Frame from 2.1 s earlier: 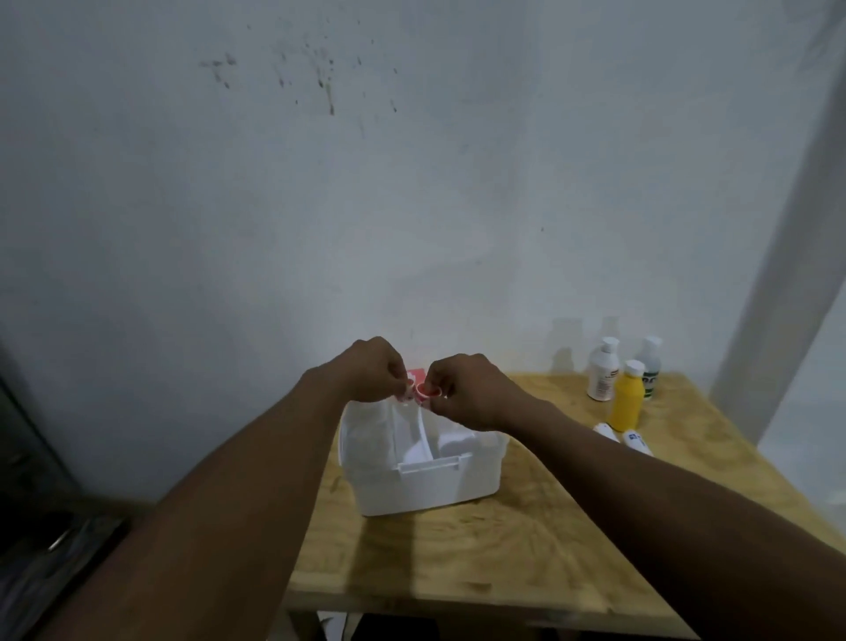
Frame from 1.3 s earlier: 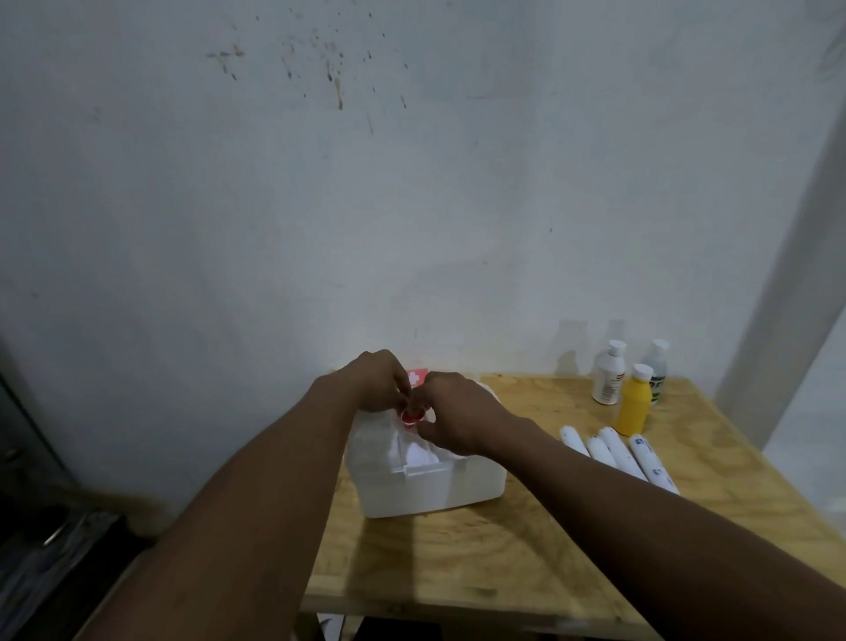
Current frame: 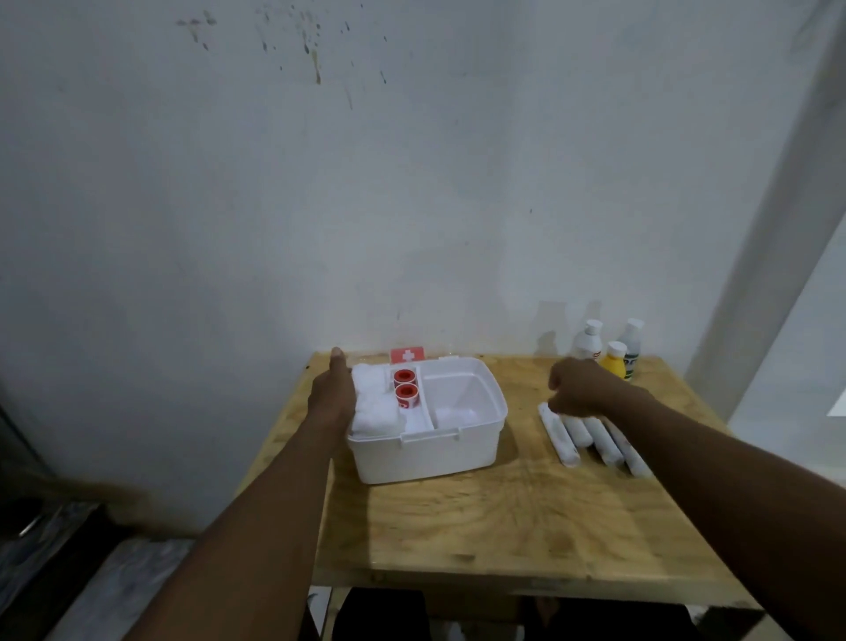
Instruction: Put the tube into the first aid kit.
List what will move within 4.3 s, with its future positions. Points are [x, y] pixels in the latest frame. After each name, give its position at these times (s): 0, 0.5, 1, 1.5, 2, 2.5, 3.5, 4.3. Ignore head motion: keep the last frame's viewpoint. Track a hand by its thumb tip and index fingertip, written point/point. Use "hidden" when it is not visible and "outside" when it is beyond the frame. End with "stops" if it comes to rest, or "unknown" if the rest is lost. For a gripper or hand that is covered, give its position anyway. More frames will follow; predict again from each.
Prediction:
short white roll: [578, 431] [578, 432] [410, 403] [412, 419] [415, 416] hidden hidden hidden
white wrapped tube: [558, 435] [558, 435] [558, 435] [558, 435] [558, 435] [558, 435] [570, 304] [441, 393]
white wrapped tube: [604, 441] [604, 441] [604, 441] [604, 441] [604, 441] [604, 441] [703, 337] [487, 399]
left hand: [332, 349]/[358, 379] [334, 351]/[361, 380] [338, 350]/[353, 375] [340, 349]/[353, 377] [345, 344]/[352, 372] [518, 348]/[510, 337] [556, 329]/[534, 316] [443, 412]/[432, 391]
right hand: [554, 399]/[560, 391] [572, 414]/[574, 405] [408, 398]/[409, 384] [412, 397]/[418, 398] [461, 365]/[464, 366] [598, 411]/[612, 405] [594, 349]/[599, 350] [468, 406]/[466, 393]

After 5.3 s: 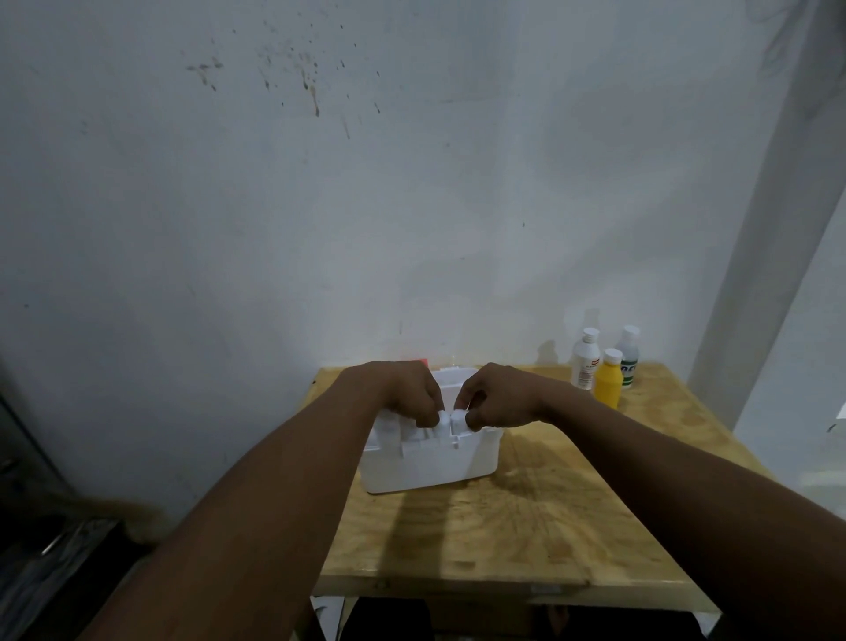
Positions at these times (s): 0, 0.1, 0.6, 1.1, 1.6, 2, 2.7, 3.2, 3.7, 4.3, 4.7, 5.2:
left hand: [432, 417]/[443, 410] [432, 418]/[443, 410] [438, 422]/[443, 410] [442, 418]/[430, 418] [443, 420]/[435, 414] [442, 424]/[441, 416] [439, 416]/[433, 419] [444, 421]/[440, 417] [447, 417]/[427, 420] [435, 410]/[422, 413] [437, 407]/[428, 409] [504, 369]/[504, 373]
right hand: [467, 419]/[455, 411] [467, 419]/[455, 410] [458, 419]/[456, 411] [468, 410]/[457, 413] [465, 406]/[457, 405] [461, 412]/[453, 412] [463, 405]/[461, 412] [463, 408]/[458, 412] [464, 411]/[458, 413] [463, 406]/[461, 414] [463, 402]/[461, 407] [553, 366]/[550, 375]

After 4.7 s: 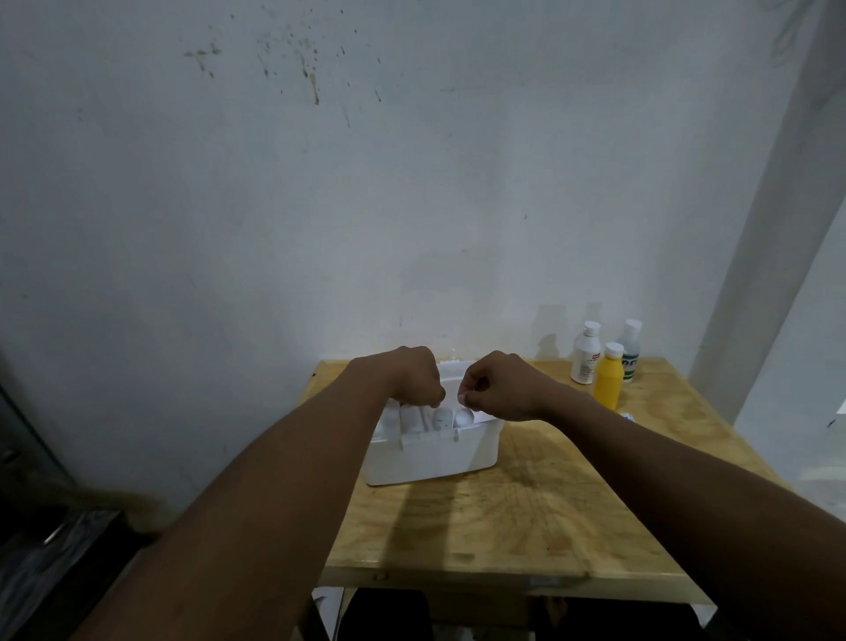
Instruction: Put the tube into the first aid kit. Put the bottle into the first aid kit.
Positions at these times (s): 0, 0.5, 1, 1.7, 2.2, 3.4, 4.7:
white tube with blue print: [627, 418] [627, 418] [627, 418] [606, 372] [489, 375] [482, 409] hidden
yellow bottle: [608, 378] [608, 378] [608, 378] [565, 333] [447, 356] [443, 407] [443, 407]
left hand: [437, 399]/[428, 401] [505, 362]/[505, 366] [624, 373]/[631, 332] [568, 312]/[561, 299] [457, 328]/[449, 312] [454, 380]/[449, 384] [597, 347]/[599, 323]
right hand: [463, 395]/[461, 400] [553, 359]/[551, 368] [623, 421]/[636, 411] [583, 359]/[592, 341] [476, 363]/[480, 337] [483, 393]/[476, 391] [624, 339]/[628, 318]

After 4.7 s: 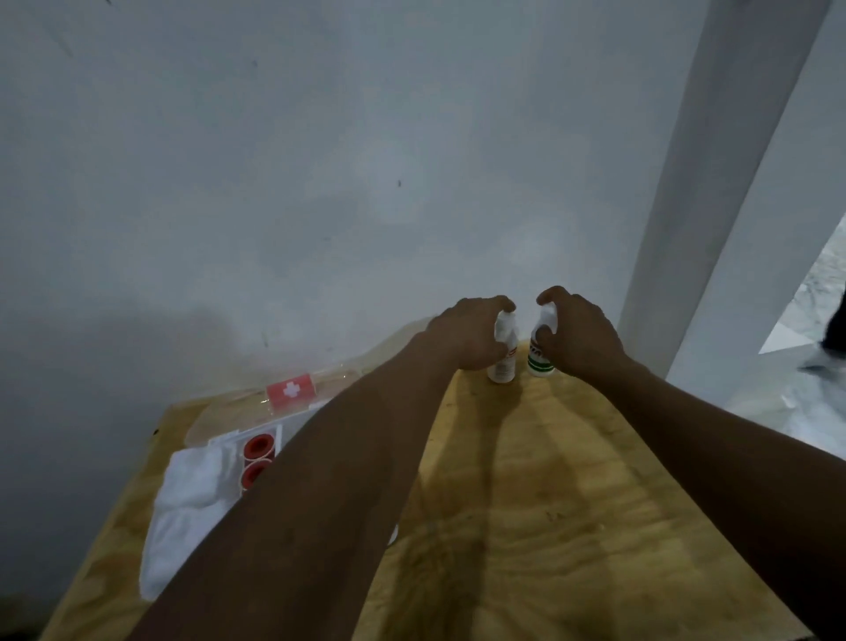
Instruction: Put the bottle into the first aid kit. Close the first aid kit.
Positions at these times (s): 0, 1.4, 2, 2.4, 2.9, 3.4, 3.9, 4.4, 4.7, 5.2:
white bottle with red label: [502, 349] [314, 375] [330, 422] [336, 431] [334, 431] [334, 431] hidden hidden hidden hidden
white bottle with green label: [543, 342] [337, 453] [349, 463] [346, 464] [361, 446] [361, 446] hidden hidden hidden hidden
white first aid kit with clear lid: [245, 502] [245, 502] [245, 502] [245, 502] [245, 502] [253, 540] [205, 615] [218, 618] [208, 634] outside
left hand: [510, 343]/[510, 310] [322, 343]/[309, 320] [336, 424]/[329, 402] [314, 430]/[327, 409] [208, 403]/[183, 432] [157, 359]/[181, 411] [100, 383]/[153, 443] [222, 464]/[188, 428] [279, 556]/[230, 430] [203, 475]/[155, 429]
right hand: [541, 329]/[543, 299] [335, 419]/[327, 393] [346, 451]/[336, 442] [342, 441]/[337, 432] [332, 372]/[355, 395] [325, 342]/[353, 361] [351, 329]/[339, 380] [323, 435]/[334, 402] [315, 445]/[329, 401] [321, 431]/[358, 384]

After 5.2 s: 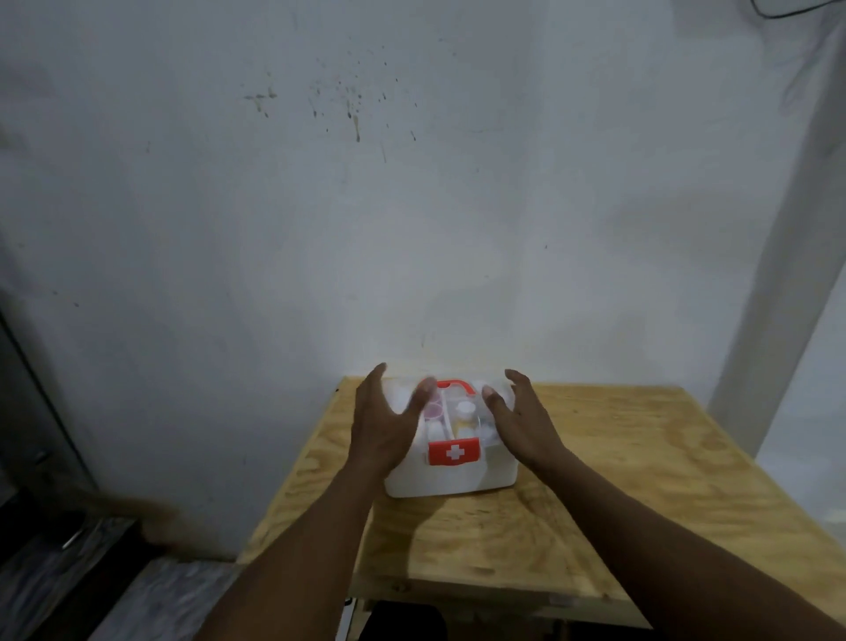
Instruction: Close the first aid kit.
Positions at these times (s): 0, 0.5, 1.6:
white first aid kit with clear lid: [451, 440] [502, 430] [555, 382]
left hand: [431, 383]/[386, 364] [449, 385]/[432, 377] [515, 340]/[496, 335]
right hand: [486, 385]/[505, 369] [556, 381]/[563, 381] [599, 340]/[609, 347]

